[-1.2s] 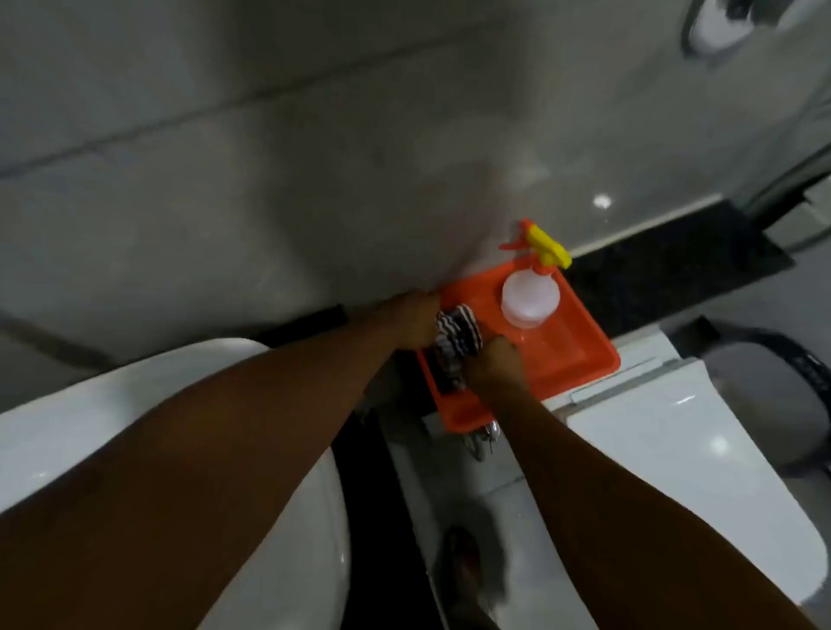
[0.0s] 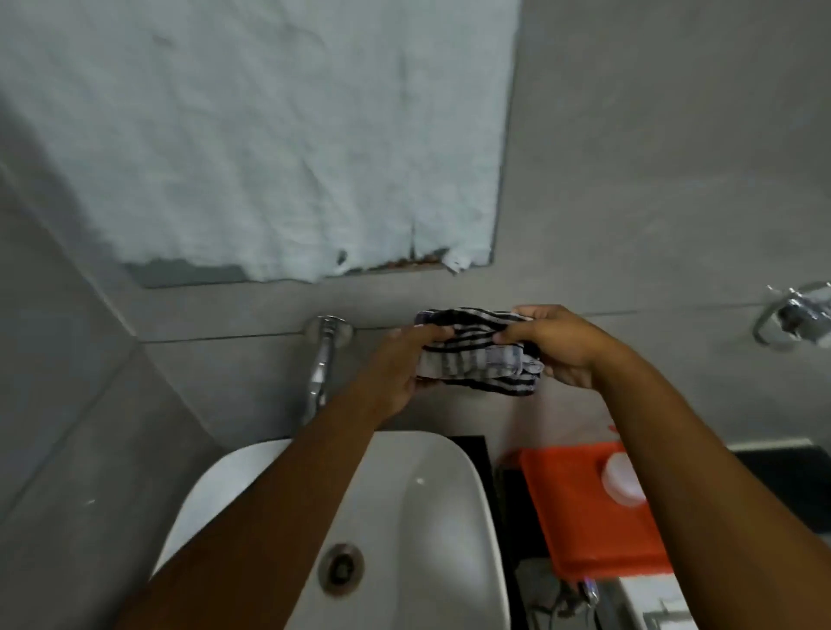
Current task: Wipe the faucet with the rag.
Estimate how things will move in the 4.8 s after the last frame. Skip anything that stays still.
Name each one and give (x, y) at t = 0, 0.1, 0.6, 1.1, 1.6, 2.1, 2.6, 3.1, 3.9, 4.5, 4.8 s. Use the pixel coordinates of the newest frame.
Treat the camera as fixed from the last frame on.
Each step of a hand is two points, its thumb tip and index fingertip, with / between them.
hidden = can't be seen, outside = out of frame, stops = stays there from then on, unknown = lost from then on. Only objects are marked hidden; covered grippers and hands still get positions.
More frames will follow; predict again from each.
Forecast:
black and white checkered rag: (476, 351) (429, 339) (327, 343) (342, 343) (340, 341) (321, 458) (324, 433) (334, 349) (346, 344) (329, 436) (316, 457)
left hand: (454, 337)/(454, 336) (404, 323)/(399, 322) (295, 325)/(270, 329) (337, 336)/(330, 346) (343, 329)/(345, 339) (306, 443)/(324, 431) (317, 430)/(287, 403) (326, 327)/(332, 339) (343, 327)/(331, 339) (333, 425)/(325, 418) (280, 433)/(318, 422)
right hand: (495, 345)/(484, 333) (452, 339)/(440, 324) (343, 331)/(348, 322) (392, 335)/(387, 289) (388, 334)/(386, 287) (391, 345)/(384, 288) (391, 347)/(384, 288) (393, 341)/(385, 286) (398, 342)/(388, 287) (385, 359)/(383, 298) (328, 425)/(328, 432)

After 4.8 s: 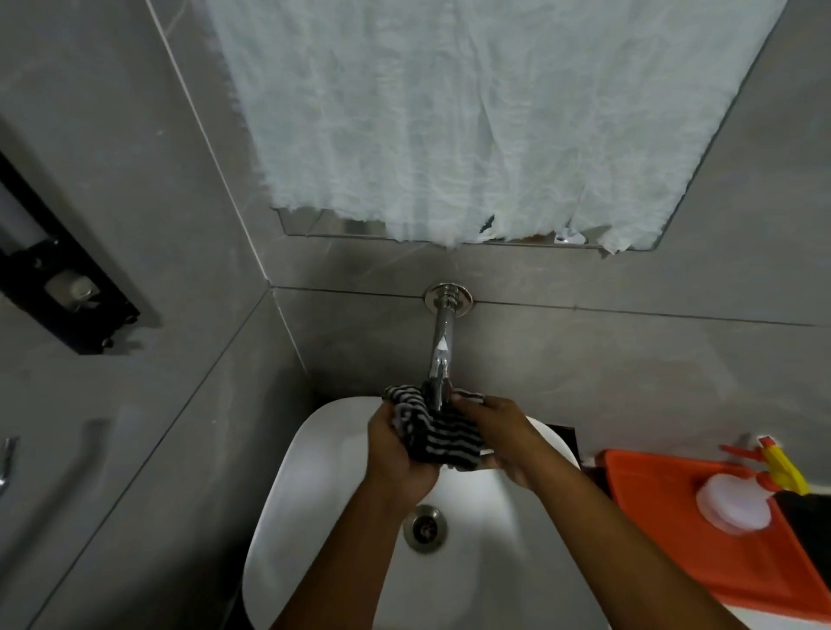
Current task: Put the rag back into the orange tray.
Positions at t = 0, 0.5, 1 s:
black and white checkered rag: (436, 426) (516, 466) (675, 512)
left hand: (405, 396)/(443, 392) (496, 469)/(502, 452) (666, 484)/(658, 468)
right hand: (452, 397)/(446, 404) (543, 449)/(541, 446) (683, 535)/(684, 530)

